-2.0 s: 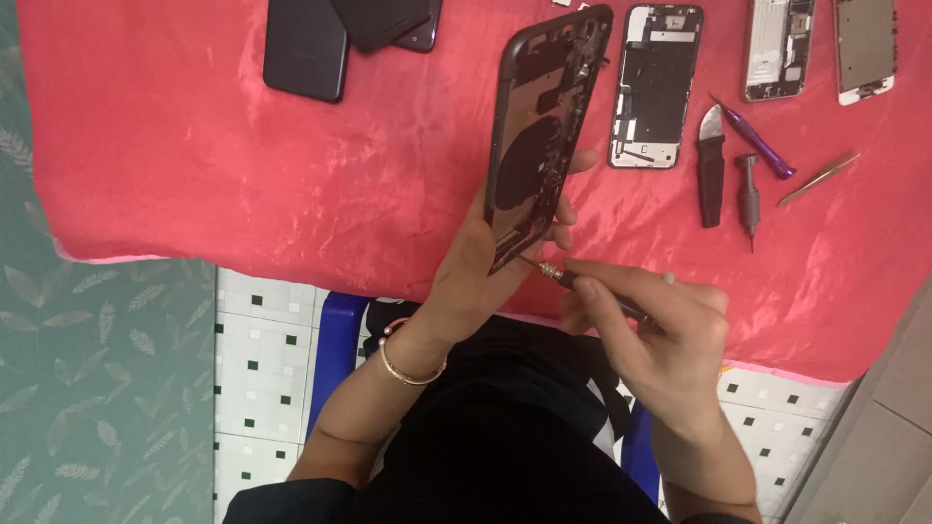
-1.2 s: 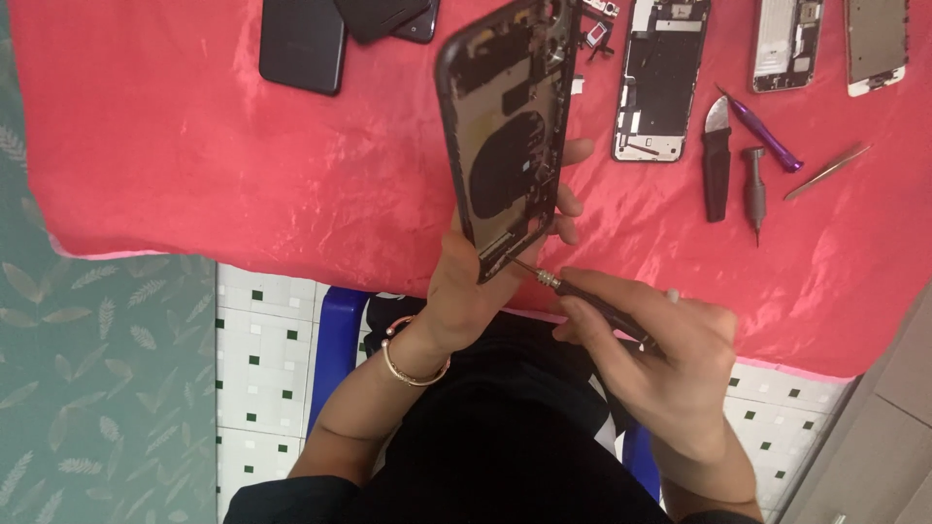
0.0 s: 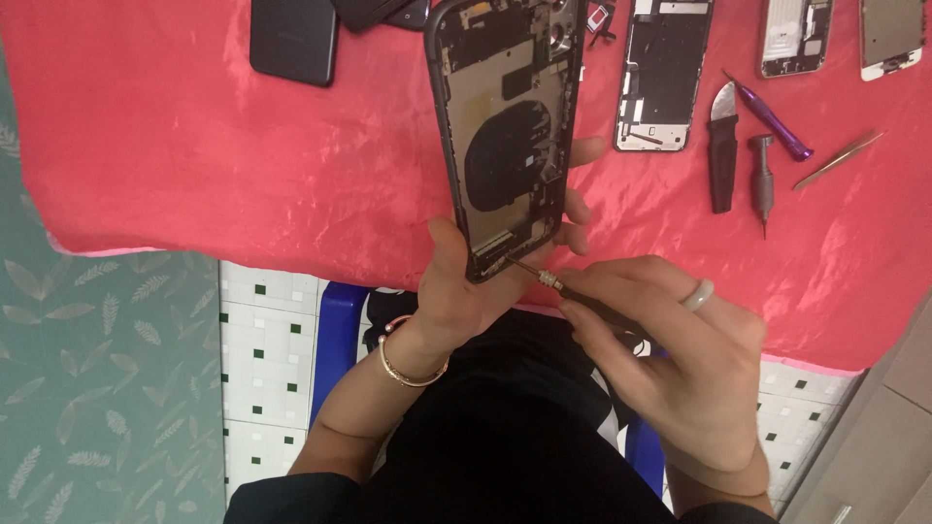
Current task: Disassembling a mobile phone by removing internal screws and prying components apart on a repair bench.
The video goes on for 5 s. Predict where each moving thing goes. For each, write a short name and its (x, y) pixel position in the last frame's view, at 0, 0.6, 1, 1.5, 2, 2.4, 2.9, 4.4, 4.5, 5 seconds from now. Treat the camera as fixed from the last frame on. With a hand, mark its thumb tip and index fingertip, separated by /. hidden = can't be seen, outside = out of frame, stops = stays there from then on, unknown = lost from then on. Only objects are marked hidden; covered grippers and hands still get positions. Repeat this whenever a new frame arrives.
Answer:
black phone rear housing: (508, 128) (504, 132) (508, 132) (536, 138) (508, 138) (494, 136) (507, 154) (503, 159) stops
black precision screwdriver with silver collar: (590, 303) (587, 303) (590, 305) (566, 296) (579, 306) (608, 303) (658, 301) (595, 337) stops
left hand: (433, 220)/(577, 171) (428, 223)/(583, 167) (438, 227)/(566, 148) (451, 227)/(580, 178) (425, 217)/(581, 177) (413, 221)/(587, 170) (417, 247)/(583, 201) (413, 261)/(579, 200) (416, 270)/(575, 204) (415, 272)/(576, 205)
right hand: (567, 299)/(573, 281) (569, 296)/(571, 288) (571, 301)/(574, 287) (567, 298)/(566, 294) (571, 311)/(559, 301) (579, 306)/(590, 292) (660, 312)/(629, 290) (572, 330)/(593, 318) (573, 326)/(591, 318) (568, 320)/(590, 320)

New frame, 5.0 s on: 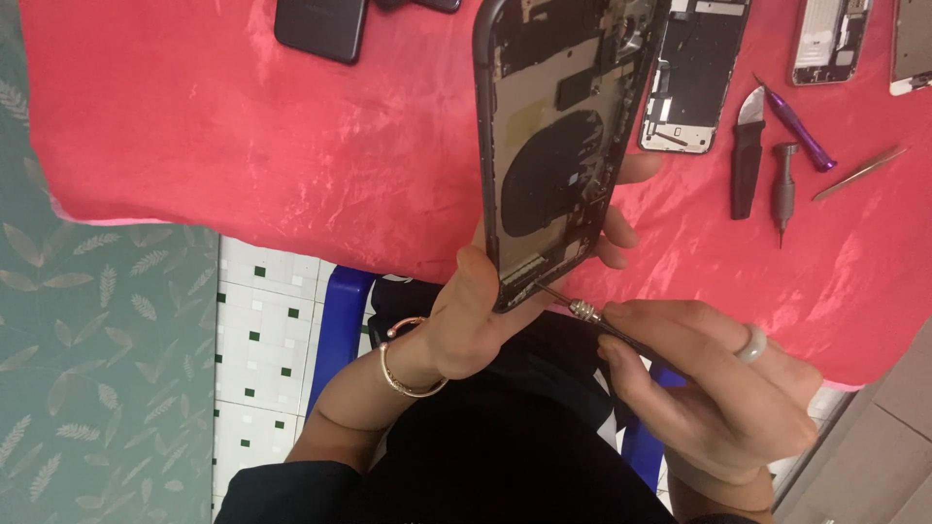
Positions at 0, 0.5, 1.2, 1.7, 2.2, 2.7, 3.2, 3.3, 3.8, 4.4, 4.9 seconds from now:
black phone rear housing: (558, 147) (559, 150) (570, 158) (576, 158) (558, 142) (557, 140) (553, 136) (554, 132) (540, 101) (544, 95) (549, 92)
black precision screwdriver with silver collar: (625, 336) (625, 338) (618, 336) (613, 331) (593, 307) (616, 315) (605, 300) (628, 300) (607, 244) (613, 225) (623, 223)
left hand: (466, 254)/(623, 198) (475, 258)/(625, 205) (485, 287)/(596, 165) (492, 280)/(578, 164) (482, 263)/(573, 166) (490, 256)/(570, 148) (496, 243)/(578, 158) (494, 238)/(579, 157) (484, 156)/(558, 106) (487, 137)/(559, 95) (499, 132)/(571, 90)
right hand: (601, 316)/(623, 317) (601, 323)/(621, 318) (595, 320)/(613, 319) (584, 320)/(605, 315) (586, 317)/(588, 307) (590, 322)/(596, 302) (602, 309)/(596, 304) (589, 319)/(606, 276) (579, 250)/(574, 231) (577, 225)/(570, 204) (588, 235)/(592, 196)

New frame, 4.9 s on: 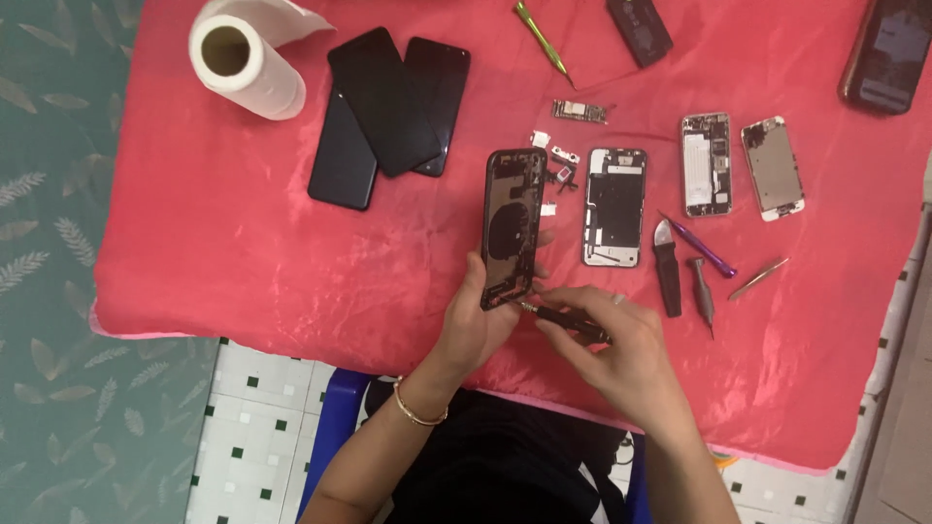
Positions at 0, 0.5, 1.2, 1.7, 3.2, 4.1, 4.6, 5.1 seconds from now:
black phone rear housing: (511, 226) (516, 222) (516, 218) (492, 210) stops
black precision screwdriver with silver collar: (564, 319) (571, 314) (580, 311) (609, 300) (707, 247) (696, 252) stops
left hand: (473, 258)/(522, 229) (476, 244)/(540, 228) (470, 231)/(541, 226) (480, 257)/(476, 226) (634, 188)/(635, 180) (619, 187)/(621, 178) (619, 185)/(633, 186) (622, 203)/(630, 197)
right hand: (541, 329)/(540, 300) (549, 320)/(544, 304) (553, 311)/(555, 302) (578, 304)/(589, 293) (685, 242)/(704, 242) (675, 247)/(695, 248) (677, 242)/(697, 240) (680, 242)/(699, 240)

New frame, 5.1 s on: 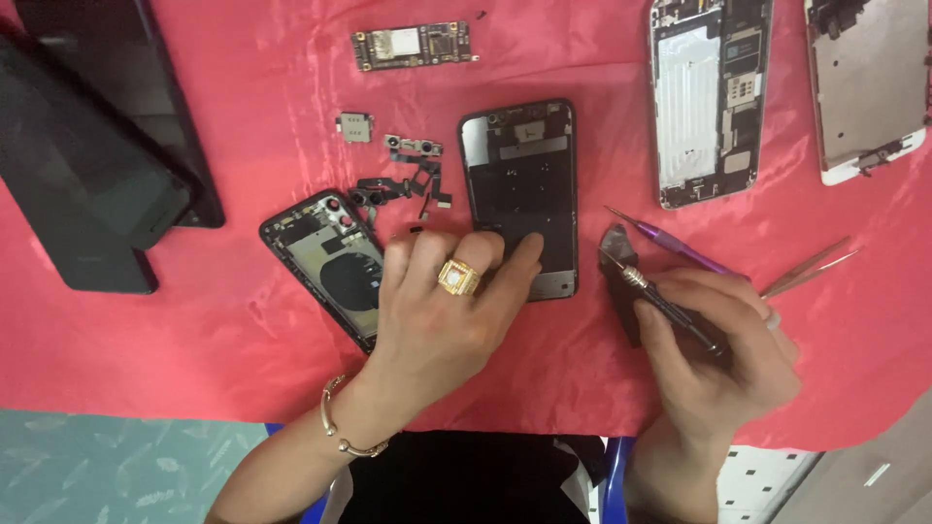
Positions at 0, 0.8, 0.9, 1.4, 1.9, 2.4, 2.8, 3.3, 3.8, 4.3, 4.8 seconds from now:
black precision screwdriver with silver collar: (666, 306) (666, 306) (666, 306) (666, 308) (662, 306) (664, 306) (611, 329) (621, 324) stops
left hand: (520, 251)/(534, 239) (515, 237)/(524, 231) (520, 239)/(524, 225) (502, 252)/(499, 238) (510, 258)/(519, 246) (494, 251)/(500, 253) (502, 253)/(494, 249) (529, 276)/(518, 266) (524, 294)/(504, 251) (545, 296)/(507, 234) (540, 304)/(507, 242)
right hand: (637, 293)/(671, 290) (638, 294)/(671, 287) (640, 290)/(673, 288) (635, 290)/(667, 288) (631, 291)/(662, 289) (634, 288)/(666, 291) (591, 319)/(612, 318) (595, 307)/(618, 309) (595, 310)/(620, 311) (594, 318)/(615, 318) (598, 317)/(620, 317)

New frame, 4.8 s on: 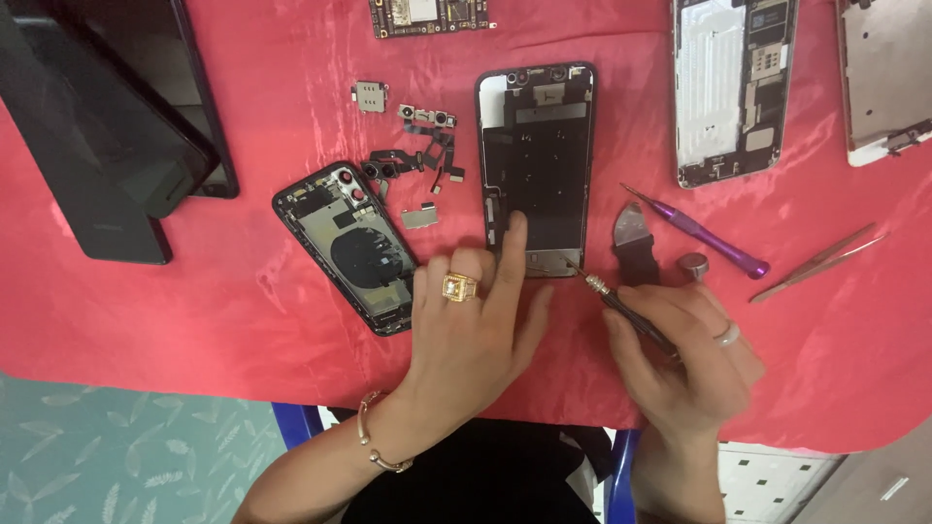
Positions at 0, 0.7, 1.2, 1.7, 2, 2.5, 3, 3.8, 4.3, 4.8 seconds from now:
black precision screwdriver with silver collar: (632, 316) (550, 300) stops
left hand: (548, 285)/(516, 220) (481, 397)/(503, 381) (328, 314)/(337, 306) (280, 277)/(296, 288) (293, 281)/(307, 283) (295, 283)/(311, 283) (299, 281)/(312, 278) (304, 278)/(313, 270) (300, 271)/(315, 270) (298, 269)/(312, 268)
right hand: (608, 298)/(630, 298) (562, 269)/(568, 243) (589, 230)/(552, 185) (575, 195)/(567, 200) (570, 186)/(563, 190) (556, 180)/(557, 183) (558, 189)/(559, 191) (566, 190)/(552, 200) (565, 185)/(556, 197) (562, 198)/(557, 200)

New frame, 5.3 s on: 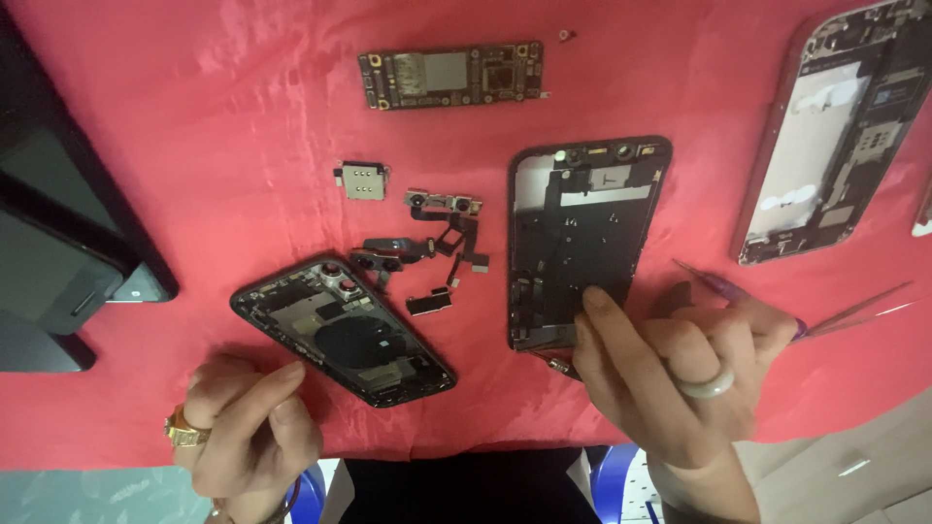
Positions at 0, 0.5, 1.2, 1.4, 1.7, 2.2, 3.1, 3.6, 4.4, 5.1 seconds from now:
left hand: (280, 388)/(291, 369) (280, 386)/(290, 370) (279, 392)/(291, 372) (277, 387)/(290, 375) (279, 391)/(291, 371) (276, 388)/(287, 372) (277, 381)/(288, 367) (281, 384)/(291, 367) (279, 383)/(290, 369) (289, 406)/(300, 372)
right hand: (593, 308)/(597, 292) (598, 303)/(584, 287) (615, 283)/(600, 307) (604, 290)/(598, 303) (601, 291)/(600, 298) (600, 285)/(597, 295) (621, 290)/(609, 298) (602, 293)/(600, 291) (729, 323)/(741, 316) (670, 365)/(721, 359)

